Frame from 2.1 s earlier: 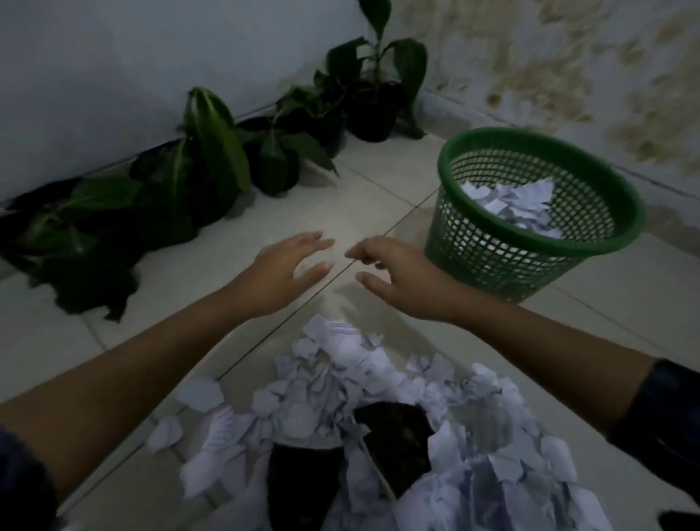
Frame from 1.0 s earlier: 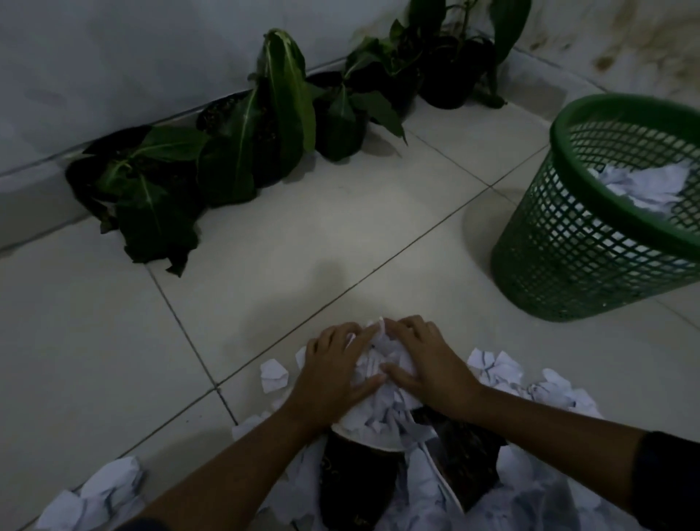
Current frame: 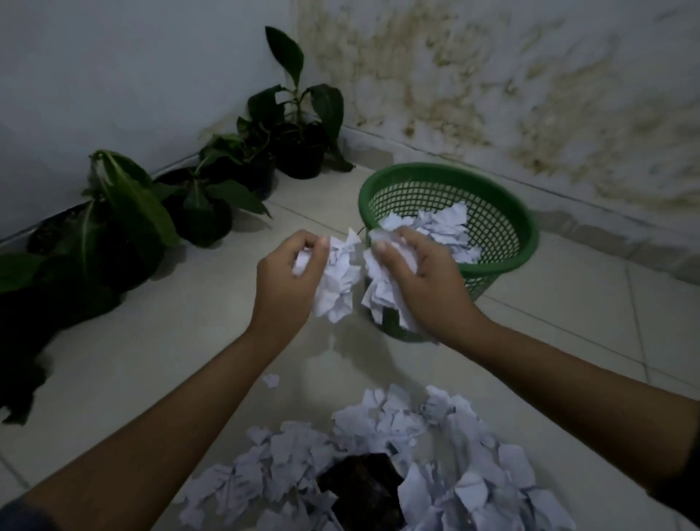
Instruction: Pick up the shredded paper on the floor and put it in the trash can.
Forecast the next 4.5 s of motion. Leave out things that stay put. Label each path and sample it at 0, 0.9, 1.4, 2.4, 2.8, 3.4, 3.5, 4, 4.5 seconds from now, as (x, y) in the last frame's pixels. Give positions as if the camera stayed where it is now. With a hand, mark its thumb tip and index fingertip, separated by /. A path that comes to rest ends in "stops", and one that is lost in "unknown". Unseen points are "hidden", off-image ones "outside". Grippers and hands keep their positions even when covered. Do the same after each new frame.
crushed dark brown paper cup: (364, 489) (364, 489) (364, 489) (364, 489) (369, 500) (375, 374) (382, 356) (420, 166) (391, 233)
small clear plastic bottle: (437, 449) (437, 449) (437, 449) hidden hidden (462, 384) (470, 372) (488, 311) (472, 206)
pile of torn white paper: (377, 465) (377, 465) (377, 465) outside outside (437, 517) stops
handful of white paper scraps: (331, 276) (441, 221) hidden hidden hidden hidden hidden hidden hidden
handful of white paper scraps: (388, 279) (472, 216) hidden hidden hidden hidden hidden hidden hidden
left hand: (323, 240)/(326, 260) (438, 163)/(449, 187) (395, 222)/(403, 211) (364, 399)/(364, 371) (402, 497)/(392, 443) (396, 353)/(395, 339) (405, 335)/(404, 318) (427, 125)/(415, 124) (388, 184)/(381, 182)
right hand: (379, 236)/(375, 232) (487, 223)/(483, 210) (491, 242)/(503, 216) (399, 427)/(401, 384) (412, 450)/(409, 419) (441, 347)/(441, 342) (447, 325)/(448, 318) (486, 248)/(484, 240) (489, 139)/(494, 132)

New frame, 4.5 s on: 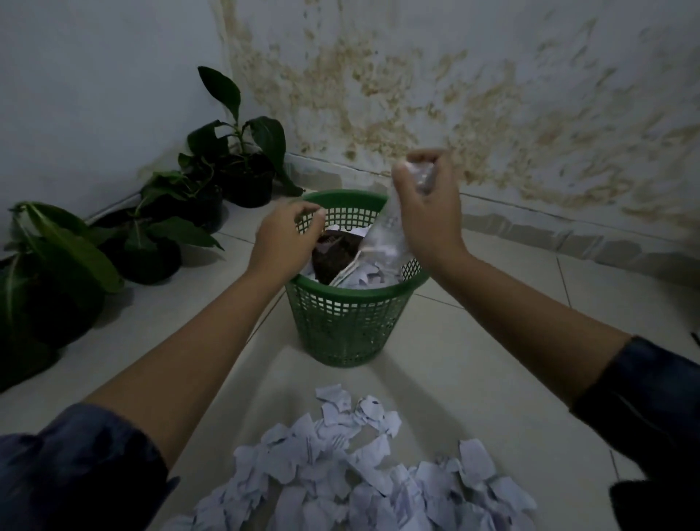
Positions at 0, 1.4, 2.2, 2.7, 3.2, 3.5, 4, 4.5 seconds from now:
green mesh trash basket: (348, 285) (348, 285) (348, 285) (348, 285) (348, 285) (348, 285) (348, 285) (362, 273)
small clear plastic bottle: (394, 224) (369, 270) (369, 270) (369, 270) (369, 270) (369, 270) hidden hidden
pile of torn white paper: (350, 480) outside (330, 528) stops
handful of white paper scraps: hidden (304, 433) (305, 431) (302, 338) (277, 202) (309, 180) (345, 263) hidden
handful of white paper scraps: hidden (336, 416) (340, 424) (360, 332) (367, 191) (346, 256) hidden hidden
left hand: (322, 210)/(317, 208) (312, 437)/(301, 388) (304, 429)/(298, 441) (313, 335)/(319, 343) (282, 195)/(290, 190) (318, 177)/(319, 178) (311, 215)/(314, 242) (342, 254)/(318, 270)
right hand: (399, 164)/(405, 157) (339, 435)/(335, 386) (327, 418)/(338, 429) (356, 323)/(358, 340) (361, 179)/(367, 196) (358, 232)/(372, 223) (385, 254)/(390, 227) (410, 270)/(392, 237)

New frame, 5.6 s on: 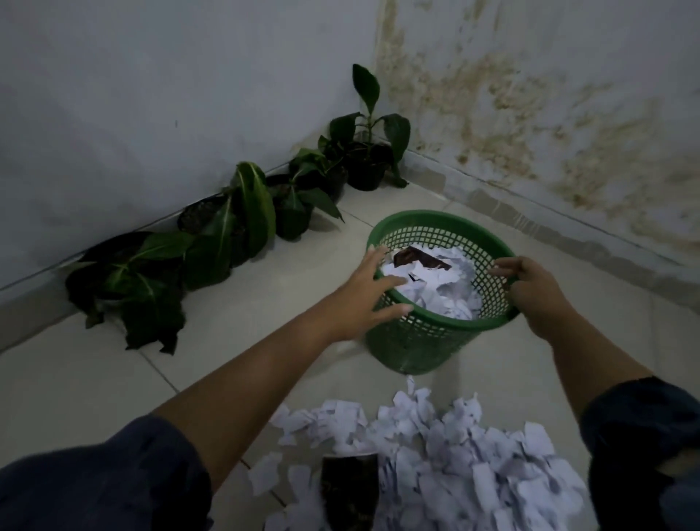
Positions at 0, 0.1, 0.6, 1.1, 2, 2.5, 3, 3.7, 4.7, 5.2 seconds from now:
pile of torn white paper: (437, 465) (437, 465) (431, 472) (412, 524) (479, 520) outside outside outside (420, 468) (420, 468)
handful of white paper scraps: hidden hidden hidden hidden hidden hidden hidden (424, 480) (451, 211) (430, 288)
handful of white paper scraps: hidden hidden hidden hidden hidden hidden hidden (454, 465) (514, 254) (464, 288)
left hand: (408, 307)/(405, 272) (399, 304)/(386, 251) (349, 414)/(327, 385) (388, 433)/(384, 422) (448, 440)/(423, 396) (431, 423)/(428, 403) (444, 462)/(430, 419) (432, 454)/(417, 460) (432, 185)/(434, 201) (424, 246)/(421, 260)
right hand: (513, 294)/(496, 265) (521, 282)/(522, 254) (405, 406)/(415, 391) (401, 443)/(404, 419) (505, 428)/(500, 402) (433, 436)/(426, 408) (514, 465)/(507, 432) (462, 453)/(466, 473) (522, 240)/(502, 246) (461, 249)/(477, 240)

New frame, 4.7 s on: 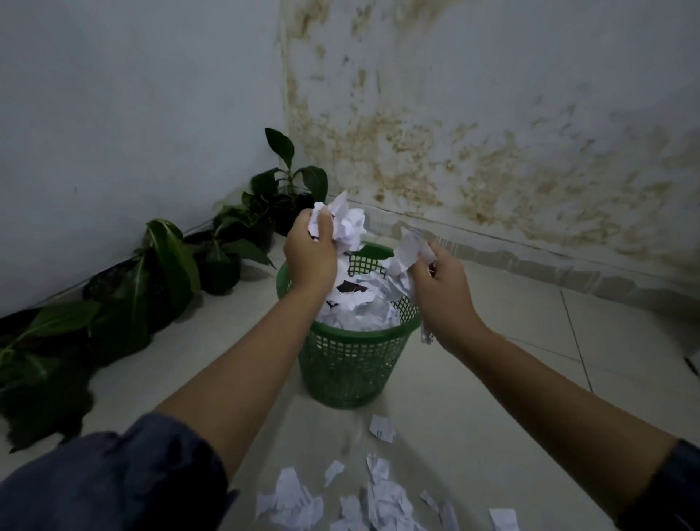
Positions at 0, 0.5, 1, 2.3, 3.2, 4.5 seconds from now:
pile of torn white paper: (366, 501) (366, 501) (366, 501) outside outside outside
handful of white paper scraps: (339, 224) (344, 304) (344, 304) hidden hidden hidden
handful of white paper scraps: (412, 258) (377, 299) (377, 299) hidden hidden hidden
bunch of white paper scraps: hidden hidden hidden hidden outside (366, 265)
left hand: (325, 208)/(333, 223) (336, 267)/(338, 283) (358, 372)/(350, 380) (399, 530)/(387, 461) outside (333, 235)/(327, 244)
right hand: (409, 242)/(397, 251) (372, 266)/(387, 257) (389, 373)/(392, 373) (471, 521)/(480, 489) outside (406, 224)/(397, 239)

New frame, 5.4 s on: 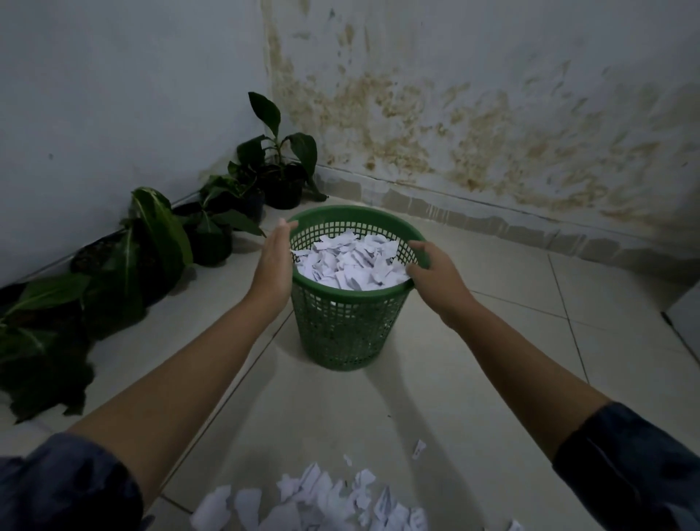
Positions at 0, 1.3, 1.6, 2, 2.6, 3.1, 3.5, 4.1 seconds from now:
dark paper cup with coffee print: hidden outside outside outside (364, 428) (354, 298) (343, 316) (355, 311)
pile of torn white paper: (328, 504) outside outside stops
few white paper scraps: hidden (300, 512) outside outside (302, 374) (317, 289) hidden hidden
left hand: (281, 218)/(303, 221) (277, 462)/(282, 438) outside/(305, 487) (300, 496)/(302, 498) (297, 351)/(304, 345) (318, 251)/(320, 242) (339, 326)/(335, 283) (329, 287)/(323, 273)
right hand: (410, 266)/(407, 242) outside/(306, 461) outside/(273, 521) (317, 528)/(321, 520) (356, 377)/(360, 373) (366, 254)/(359, 242) (341, 322)/(334, 286) (375, 306)/(361, 277)

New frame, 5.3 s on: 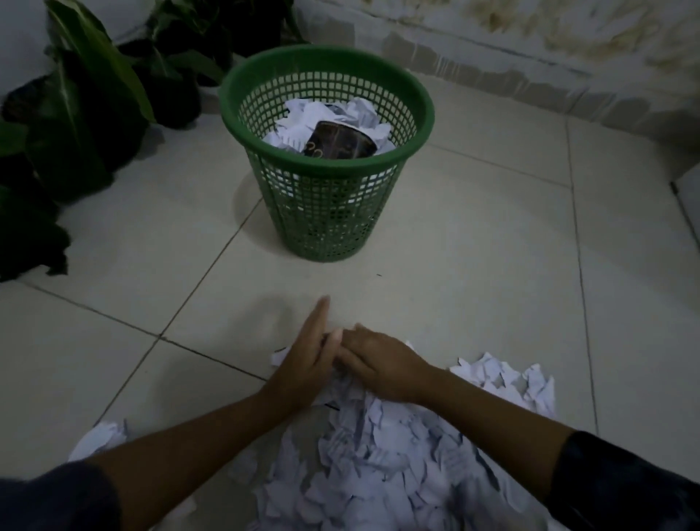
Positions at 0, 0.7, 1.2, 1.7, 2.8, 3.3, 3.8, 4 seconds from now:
green mesh trash basket: (326, 153) (326, 153) (326, 153) (326, 153) (326, 153) (328, 141) (337, 161) (366, 185)
pile of torn white paper: (383, 454) (397, 449) (366, 443) (318, 321) stops
bunch of white paper scraps: hidden (410, 385) (377, 379) (383, 288) (353, 130) stops
left hand: (341, 328)/(330, 297) (401, 370)/(401, 329) (377, 365)/(370, 365) (380, 250)/(363, 266) (292, 83)/(297, 80) (288, 71)/(297, 67) (306, 83)/(307, 94) (327, 124)/(322, 129)
right hand: (333, 347)/(322, 345) (459, 372)/(454, 338) (388, 382)/(391, 371) (407, 265)/(403, 280) (340, 66)/(351, 46) (403, 141)/(413, 91) (411, 174)/(436, 105) (436, 190)/(453, 118)

